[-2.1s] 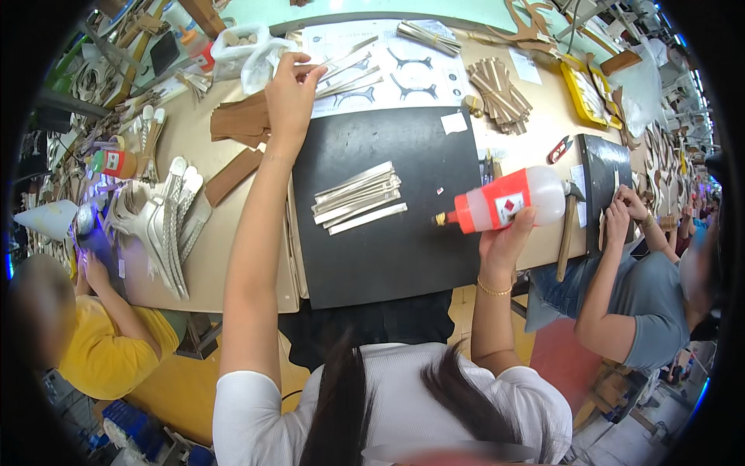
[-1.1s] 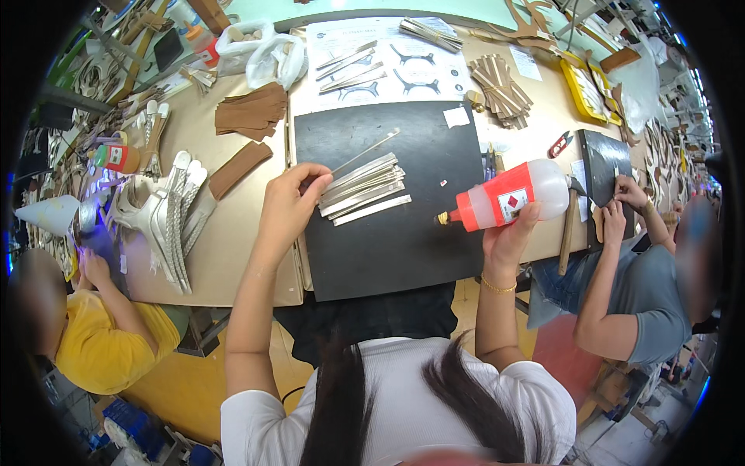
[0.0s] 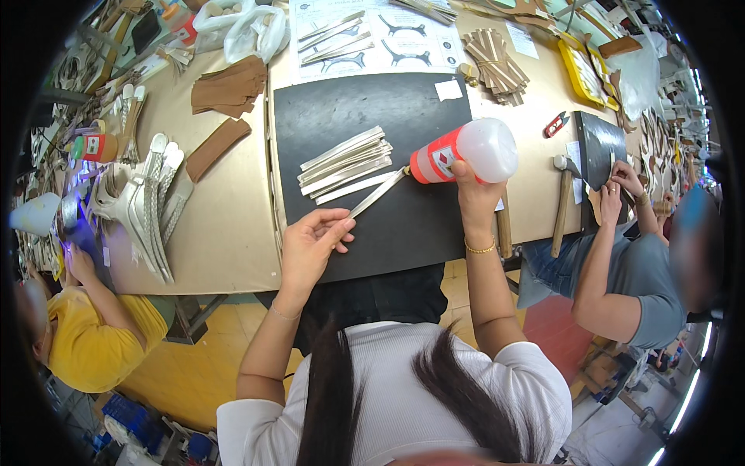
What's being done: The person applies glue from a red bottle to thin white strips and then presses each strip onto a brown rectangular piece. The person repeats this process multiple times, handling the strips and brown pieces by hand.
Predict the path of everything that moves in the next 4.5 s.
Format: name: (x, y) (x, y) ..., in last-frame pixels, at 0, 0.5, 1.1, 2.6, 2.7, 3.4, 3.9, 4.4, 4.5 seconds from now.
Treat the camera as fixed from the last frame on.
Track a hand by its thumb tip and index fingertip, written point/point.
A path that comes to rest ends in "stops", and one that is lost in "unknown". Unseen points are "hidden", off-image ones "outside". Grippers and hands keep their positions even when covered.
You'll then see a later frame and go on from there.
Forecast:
red-labelled glue bottle: (462, 155) (426, 166) (413, 174) (511, 172) (510, 169) (471, 154) (433, 169) (407, 178) (415, 174)
thin white strip: (377, 193) (367, 206) (353, 220) (339, 64) stops
thin white strip: hidden hidden hidden (358, 155) (385, 180) (380, 195) (367, 204) (351, 215) (354, 213)
left hand: (347, 221)/(347, 213) (354, 226)/(350, 213) (357, 228)/(347, 213) (321, 182)/(320, 180) (344, 203)/(343, 198) (352, 221)/(347, 210) stops
right hand: (446, 160)/(466, 140) (416, 174)/(426, 153) (422, 184)/(424, 147) (541, 187)/(524, 150) (535, 188)/(524, 150) (455, 158)/(474, 141) (420, 178)/(431, 157) (406, 191)/(412, 160) (417, 186)/(422, 154)

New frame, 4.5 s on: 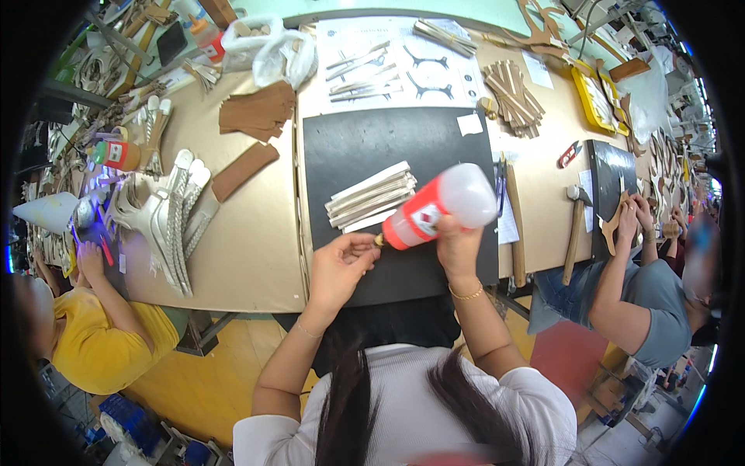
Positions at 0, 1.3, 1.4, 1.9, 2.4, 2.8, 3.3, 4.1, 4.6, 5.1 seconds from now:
red-labelled glue bottle: (438, 207) (512, 198) (516, 201) (522, 205) (527, 206) (529, 204) (508, 210) (470, 211) (433, 224) (497, 203)
thin white strip: hidden hidden hidden hidden (372, 176) (372, 184) (405, 235) (395, 242) (377, 257) (403, 236)
left hand: (377, 250)/(373, 237) (342, 201)/(336, 189) (341, 202)/(335, 191) (334, 199)/(331, 194) (343, 198)/(343, 198) (346, 211)/(345, 204) (375, 258)/(374, 246) (374, 261)/(373, 250) (376, 264)/(372, 247) (375, 257)/(372, 248)
right hand: (440, 219)/(444, 188) (539, 212)/(526, 172) (542, 216)/(530, 175) (548, 220)/(536, 180) (553, 221)/(540, 182) (555, 220)/(540, 182) (508, 221)/(522, 194) (457, 222)/(473, 197) (425, 239)/(431, 208) (504, 212)/(510, 187)

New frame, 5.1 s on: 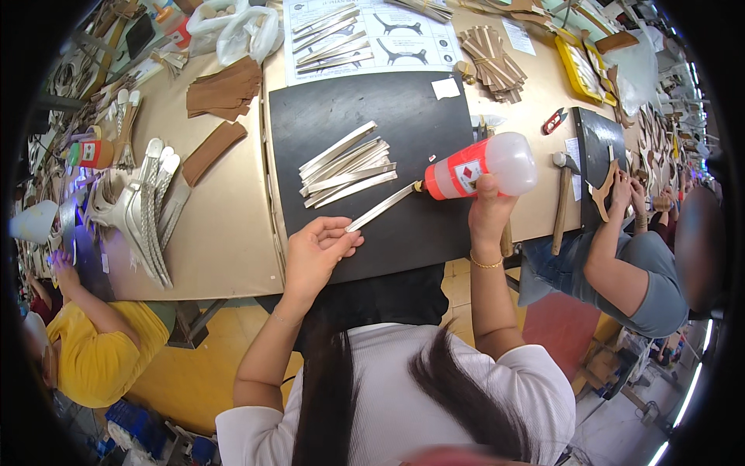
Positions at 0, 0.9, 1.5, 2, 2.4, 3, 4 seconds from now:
red-labelled glue bottle: (478, 168) (497, 164) (481, 155) (492, 175) (494, 170) (499, 167) (464, 162)
thin white strip: (381, 207) (319, 7) stops
thin white strip: hidden hidden hidden hidden hidden (344, 140) (376, 205)
left hand: (351, 232)/(348, 222) (300, 16)/(286, 7) unknown
right hand: (485, 177)/(492, 151) (522, 170)/(511, 144) (507, 168)/(496, 132) (518, 185)/(510, 150) (525, 176)/(504, 145) (529, 173)/(508, 143) (450, 171)/(466, 150)

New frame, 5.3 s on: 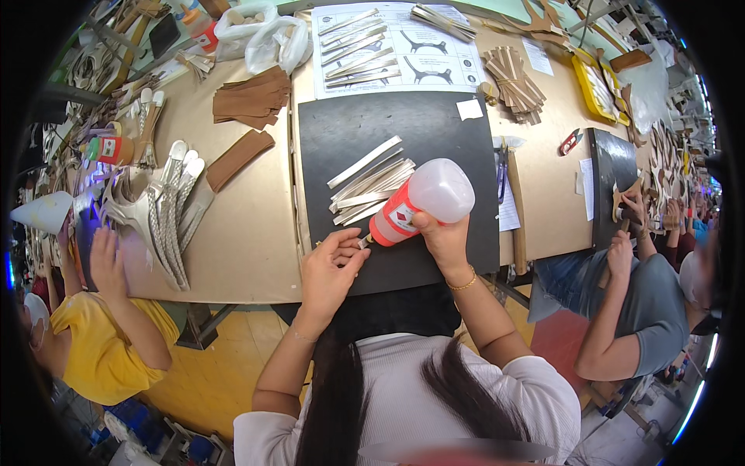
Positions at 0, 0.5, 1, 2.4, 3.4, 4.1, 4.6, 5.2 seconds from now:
red-labelled glue bottle: (420, 204) (504, 176) (513, 182) (516, 195) (493, 184) (443, 203) (500, 181) (532, 193)
thin white strip: (365, 241) (393, 219) (359, 70) hidden hidden hidden hidden hidden
thin white strip: (364, 162) (364, 162) (364, 162) (362, 142) (404, 221) (380, 235) (410, 210) (385, 88)
left hand: (366, 251)/(358, 231) (362, 245)/(358, 235) (323, 90)/(316, 86) (341, 185)/(330, 184) (373, 248)/(369, 236) (374, 248)/(369, 233) (377, 229)/(370, 217) (350, 104)/(341, 87)
right hand: (411, 217)/(416, 189) (517, 184)/(521, 154) (544, 183)/(519, 162) (548, 197)/(522, 171) (478, 191)/(494, 170) (432, 215)/(440, 189) (529, 188)/(506, 159) (562, 201)/(540, 172)

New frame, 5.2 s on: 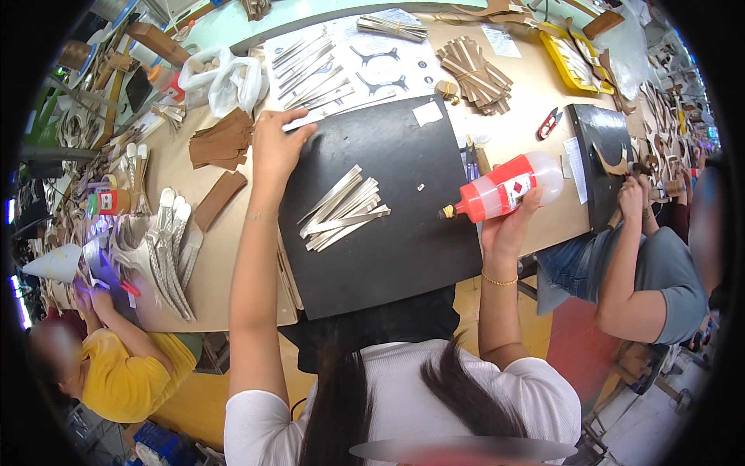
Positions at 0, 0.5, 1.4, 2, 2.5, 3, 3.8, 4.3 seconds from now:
red-labelled glue bottle: (509, 188) (493, 188) (464, 200) (427, 211) (405, 222) (499, 189) (488, 194) (495, 197)
thin white strip: (339, 110) (357, 105) stops
thin white strip: hidden (328, 174) (388, 235) (368, 254) (354, 265) (365, 83) (386, 81) (386, 81)
left hand: (311, 130)/(301, 116) (305, 207)/(303, 201) (363, 260)/(362, 249) (367, 268)/(353, 241) (369, 268)/(351, 237) (344, 98)/(325, 71) (309, 229)/(305, 220) (310, 230)/(306, 222)
right hand: (540, 192)/(516, 164) (530, 191)/(502, 158) (446, 210)/(471, 182) (418, 221)/(426, 196) (405, 235)/(405, 201) (535, 196)/(510, 161) (526, 200)/(497, 165) (529, 204)/(502, 168)

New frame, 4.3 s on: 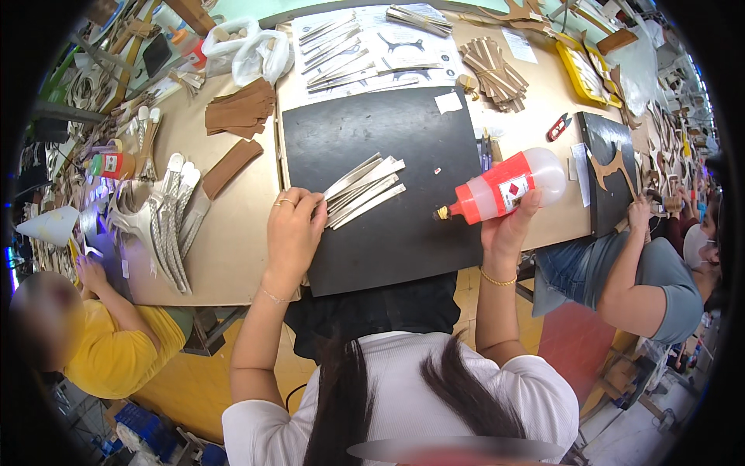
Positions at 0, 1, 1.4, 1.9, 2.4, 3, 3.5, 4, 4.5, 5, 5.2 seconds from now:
red-labelled glue bottle: (508, 186) (493, 197) (488, 199) (459, 207) (422, 213) (519, 197) (517, 191) (513, 190) (499, 192) (481, 200) (467, 200)
thin white strip: hidden (408, 226) (407, 228) (388, 240) (367, 251) (422, 51) (411, 58) stops
thin white strip: hidden (342, 177) (342, 177) (342, 177) (342, 177) (342, 177) (342, 177) (344, 165) (402, 224) (399, 227) (393, 232)
left hand: (322, 205)/(319, 196) (374, 240)/(372, 232) (375, 244)/(372, 236) (377, 255)/(368, 230) (377, 256)/(365, 221) (400, 59)/(383, 29) (321, 138)/(317, 119) (314, 195)/(309, 188) (372, 244)/(368, 236) (372, 246)/(367, 241) (371, 250)/(367, 243)
right hand: (540, 194)/(515, 161) (482, 208)/(506, 181) (471, 207)/(493, 185) (448, 220)/(466, 190) (419, 230)/(429, 192) (549, 211)/(532, 173) (547, 204)/(526, 165) (547, 202)/(523, 162) (502, 204)/(518, 172) (468, 210)/(492, 182) (456, 214)/(477, 184)

